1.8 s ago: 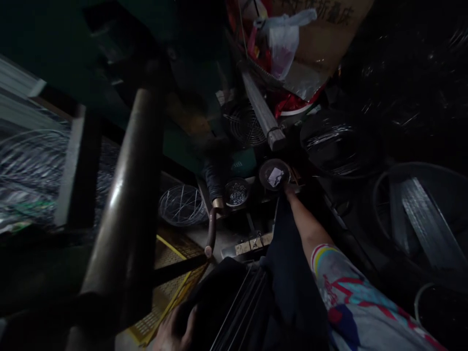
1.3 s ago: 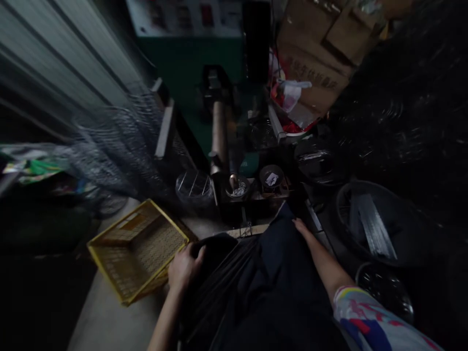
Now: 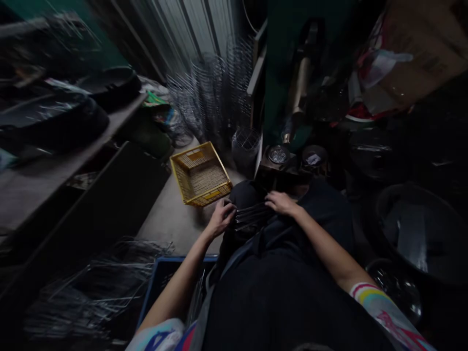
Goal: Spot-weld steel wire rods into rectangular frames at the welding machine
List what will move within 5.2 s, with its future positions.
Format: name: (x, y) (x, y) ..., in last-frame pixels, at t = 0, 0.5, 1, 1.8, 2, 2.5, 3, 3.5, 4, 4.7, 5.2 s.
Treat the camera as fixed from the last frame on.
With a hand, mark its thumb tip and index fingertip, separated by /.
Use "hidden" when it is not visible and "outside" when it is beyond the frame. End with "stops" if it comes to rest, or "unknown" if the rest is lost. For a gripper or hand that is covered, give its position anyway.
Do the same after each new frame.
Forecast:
rectangular wire frame: hidden (249, 198) (253, 193) (266, 168) (269, 162) (312, 172) (268, 185) (253, 193) (288, 197) stops
flat metal strip: hidden hidden hidden hidden hidden hidden hidden (382, 185) (348, 191) (296, 188) (291, 189)
bundle of wire frames: (249, 215) (241, 221) (234, 218) (250, 213) stops
left hand: (235, 210)/(237, 211) (232, 213)/(233, 213) (241, 221)/(237, 222) (262, 164)/(257, 164) (281, 167)/(274, 169) (261, 183)/(257, 190) (239, 212)/(236, 201) (213, 222)/(208, 208) (245, 217)/(239, 204) (251, 217)/(246, 204) (250, 222)/(243, 204)
right hand: (270, 202)/(269, 200) (271, 186)/(272, 192) (274, 181)/(279, 189) (315, 187)/(315, 184) (368, 208)/(369, 207) (381, 221)/(385, 224) (410, 219)/(407, 219) (381, 206)/(385, 192) (350, 237)/(351, 206) (293, 232)/(293, 205) (292, 243)/(287, 214)

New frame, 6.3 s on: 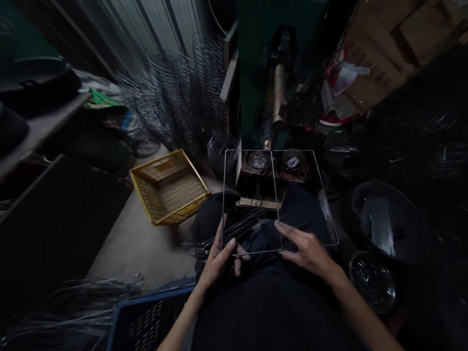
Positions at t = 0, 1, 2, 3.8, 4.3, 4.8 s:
rectangular wire frame: (276, 200) (268, 124) (263, 124) hidden (281, 176) (270, 168)
flat metal strip: (276, 193) (267, 122) (262, 120) hidden hidden (271, 168)
left hand: (235, 239)/(224, 217) (237, 144)/(230, 136) (237, 144)/(227, 137) unknown
right hand: (284, 251)/(275, 222) (276, 155)/(278, 138) (276, 150)/(279, 137) (366, 267)/(365, 265) (378, 270)/(380, 271) unknown

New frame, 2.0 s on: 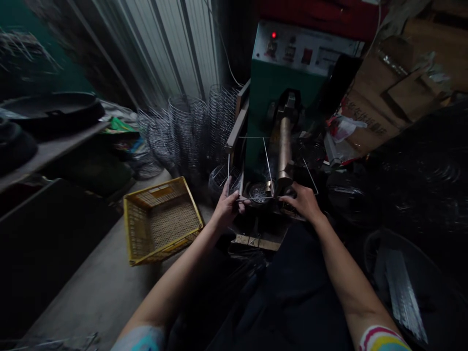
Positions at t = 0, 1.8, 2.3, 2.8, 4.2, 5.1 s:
rectangular wire frame: (269, 171) hidden (285, 224) (274, 219) (273, 201) (276, 203)
flat metal strip: (268, 167) hidden hidden (275, 218) (275, 200) (277, 201)
right hand: (281, 197)/(284, 184) outside outside unknown

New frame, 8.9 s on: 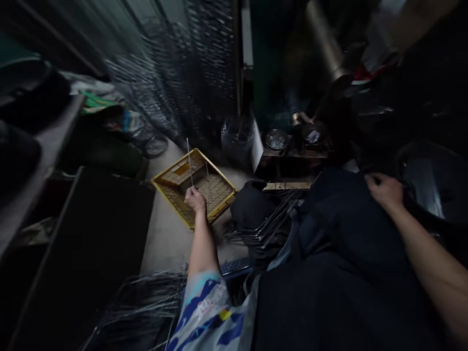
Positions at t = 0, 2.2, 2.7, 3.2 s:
rectangular wire frame: (196, 172) (185, 211) hidden hidden
flat metal strip: (190, 164) (183, 205) hidden hidden
yellow plastic crate: (194, 187) (194, 187) (194, 187) (200, 200)
left hand: (199, 186)/(195, 186) (198, 211)/(199, 212) (221, 220)/(213, 219) (232, 216)/(229, 216)

